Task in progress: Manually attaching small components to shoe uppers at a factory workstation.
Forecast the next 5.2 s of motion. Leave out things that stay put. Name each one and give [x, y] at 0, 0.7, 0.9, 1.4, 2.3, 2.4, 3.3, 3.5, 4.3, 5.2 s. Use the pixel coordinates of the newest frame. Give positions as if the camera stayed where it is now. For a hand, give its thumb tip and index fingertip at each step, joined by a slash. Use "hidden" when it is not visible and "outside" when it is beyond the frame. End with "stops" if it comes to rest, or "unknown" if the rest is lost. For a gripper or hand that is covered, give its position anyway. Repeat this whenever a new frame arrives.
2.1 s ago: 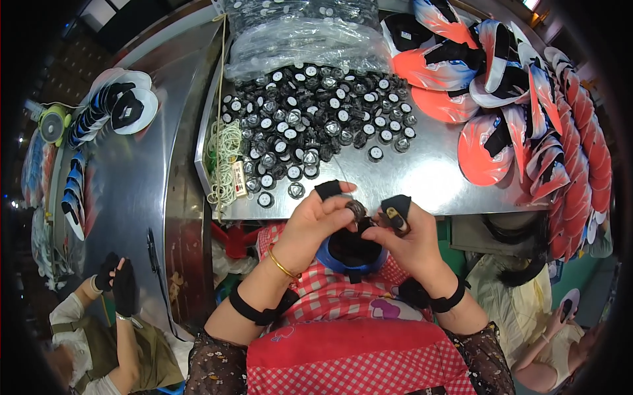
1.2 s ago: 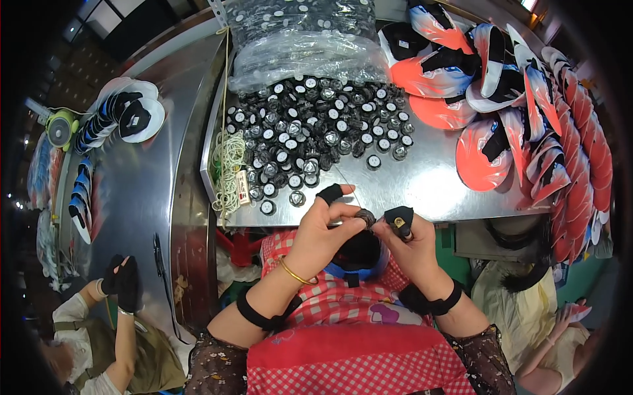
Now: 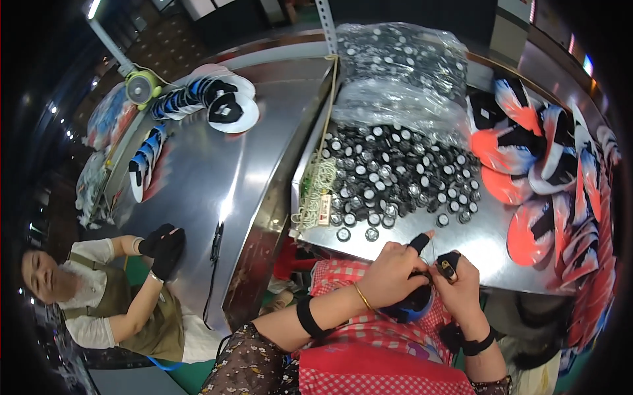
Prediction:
small yellow-handled pliers: [447, 269] [487, 266] [457, 273] [463, 275] [447, 269] [447, 269] [455, 272] [470, 271] [470, 276] [450, 277]
round black lacing dial: [423, 272] [419, 250] [431, 268] [427, 261] [428, 266] [428, 266] [430, 260] [435, 258] [437, 266] [435, 271]
left hand: [424, 277]/[425, 269] [429, 253]/[426, 252] [436, 267]/[433, 268] [433, 262]/[432, 259] [429, 269]/[430, 265] [429, 270]/[430, 266] [439, 264]/[435, 257] [443, 261]/[440, 260] [442, 265]/[442, 264] [438, 275]/[436, 277]
right hand: [434, 268]/[440, 267] [460, 256]/[466, 252] [446, 276]/[457, 260] [440, 274]/[446, 268] [447, 274]/[451, 253] [443, 277]/[453, 267] [449, 267]/[453, 261] [465, 264]/[470, 259] [449, 274]/[452, 273] [461, 280]/[463, 279]

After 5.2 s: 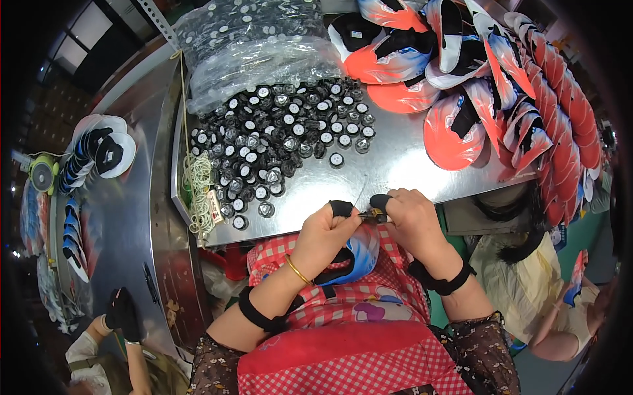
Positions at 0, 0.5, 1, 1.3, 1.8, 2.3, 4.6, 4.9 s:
small yellow-handled pliers: [374, 214] [397, 196] [388, 197] [386, 201] [395, 216] [380, 231] [367, 234] [400, 199]
round black lacing dial: [352, 216] [339, 192] [362, 202] [366, 205] [364, 218] [368, 224] [357, 169] [371, 210]
left hand: [357, 219]/[356, 222] [342, 198]/[347, 192] [362, 198]/[375, 210] [368, 207]/[377, 216] [359, 219]/[362, 231] [364, 234]/[366, 245] [362, 175]/[360, 178] [374, 207]/[376, 217]
right hand: [389, 213]/[390, 212] [400, 196]/[397, 185] [386, 199]/[387, 188] [387, 202]/[382, 188] [377, 227]/[375, 210] [383, 215]/[371, 217] [354, 247]/[354, 234] [387, 208]/[383, 192]

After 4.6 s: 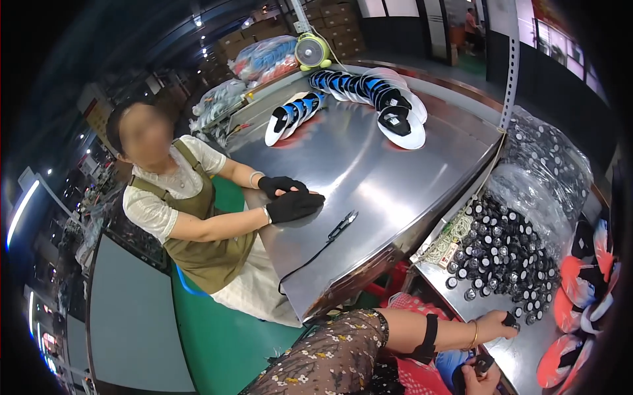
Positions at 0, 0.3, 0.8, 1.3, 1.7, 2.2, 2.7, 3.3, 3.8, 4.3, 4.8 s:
coral and blue shoe upper: [453, 367] [453, 367] [449, 363] [450, 370] [457, 366] [473, 368] [438, 175] [355, 218] stops
coral and blue shoe upper: [560, 360] [560, 360] [560, 360] [560, 360] [560, 360] [560, 360] [560, 360] [555, 362] [509, 345] [441, 363] [458, 347]
small yellow-handled pliers: [482, 365] [513, 365] [510, 357] [486, 353] [487, 355] [480, 364] [547, 376] [520, 382] [489, 386] [447, 377] [456, 364]
round black lacing dial: [515, 327] [503, 355] [462, 364] hidden hidden hidden hidden hidden hidden hidden hidden
left hand: [515, 333]/[509, 333] [509, 354]/[498, 361] [443, 367]/[457, 347] [441, 365]/[450, 352] [450, 356]/[450, 345] [457, 347]/[469, 342] [391, 171]/[384, 154] [489, 318]/[507, 307] [501, 353]/[506, 343] [436, 353]/[435, 356] [440, 317]/[430, 306]
right hand: [470, 364]/[476, 358] [503, 364]/[511, 353] [501, 355]/[507, 346] [477, 349]/[479, 350] [478, 351]/[479, 353] [466, 367]/[479, 356] [546, 375]/[549, 377] [558, 373]/[562, 368] [481, 389]/[488, 384] [447, 387]/[455, 380] [458, 371]/[462, 362]

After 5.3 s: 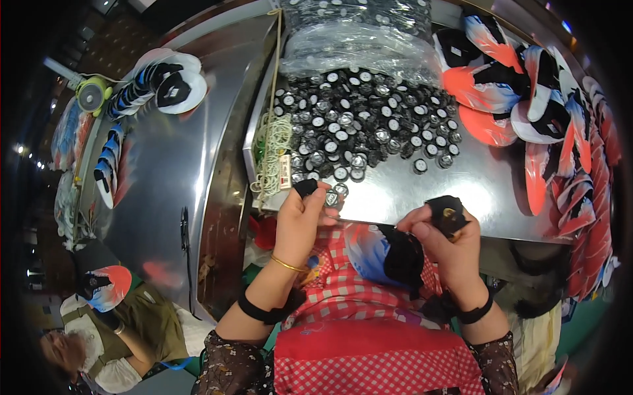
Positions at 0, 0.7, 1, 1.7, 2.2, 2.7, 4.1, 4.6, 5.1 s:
small yellow-handled pliers: [450, 219] [414, 250] [411, 248] [419, 234] [481, 217] [430, 243] [431, 232] stops
round black lacing dial: [332, 198] [385, 195] [391, 200] [391, 200] [395, 219] [380, 224] [403, 213] stops
left hand: [323, 192]/[318, 184] [377, 200]/[382, 188] [384, 202]/[387, 193] [383, 204]/[387, 188] [384, 227]/[380, 180] [371, 228]/[378, 205] [400, 218]/[401, 188] stops
right hand: [411, 227]/[415, 220] [405, 241]/[416, 238] [403, 246]/[414, 237] [402, 240]/[419, 236] [454, 216]/[460, 209] [412, 243]/[416, 232] stops

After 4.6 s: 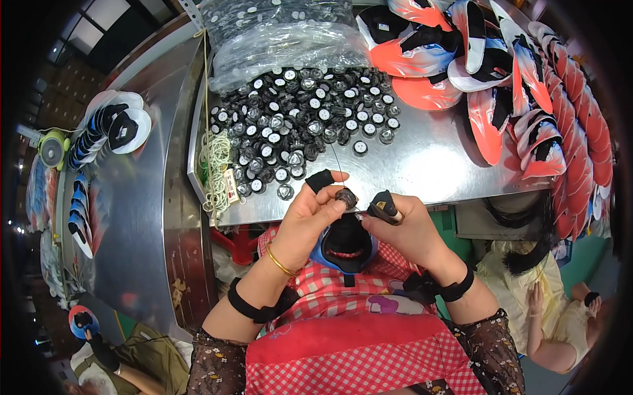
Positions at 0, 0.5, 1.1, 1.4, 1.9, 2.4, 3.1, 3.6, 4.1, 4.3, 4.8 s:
small yellow-handled pliers: [384, 210] [382, 212] [399, 205] [390, 213] [391, 203] [402, 162] [425, 197] [424, 192] [405, 196] [396, 195] [397, 199]
round black lacing dial: [345, 198] [350, 200] [343, 193] [343, 191] [351, 205] [359, 230] [375, 194] [373, 195] [359, 189] [367, 194] [373, 203]
left hand: [343, 202]/[341, 176] [346, 204]/[344, 176] [339, 197]/[332, 172] [340, 197]/[330, 172] [350, 214]/[338, 186] [351, 236]/[350, 215] [383, 199]/[382, 198] [379, 195]/[381, 189] [365, 188]/[364, 183] [376, 195]/[375, 193] [379, 206]/[376, 205]
right hand: [366, 223]/[368, 220] [366, 223]/[369, 220] [374, 204]/[379, 205] [366, 217]/[373, 212] [369, 208]/[373, 202] [379, 168]/[379, 167] [403, 190]/[409, 183] [397, 186]/[403, 184] [391, 204]/[399, 187] [397, 210]/[403, 195] [410, 204]/[403, 182]

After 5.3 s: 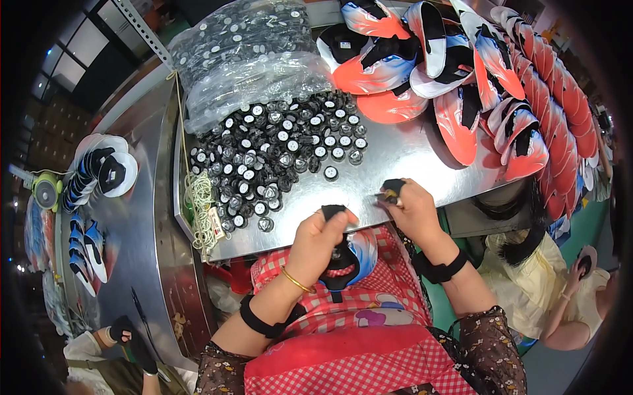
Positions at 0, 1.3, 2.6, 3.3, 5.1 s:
small yellow-handled pliers: [389, 197] [394, 210] [388, 209] [382, 203] [368, 235]
round black lacing dial: [345, 217] [350, 218] [360, 232] [365, 219] [356, 248]
left hand: [344, 218]/[353, 224] [355, 214]/[357, 212] [359, 232]/[366, 239] [367, 214]/[375, 239] [359, 253]/[346, 285]
right hand: [385, 205]/[387, 193] [365, 218]/[367, 215] [399, 206]/[397, 201] [379, 206]/[377, 191] [377, 221]/[357, 231]

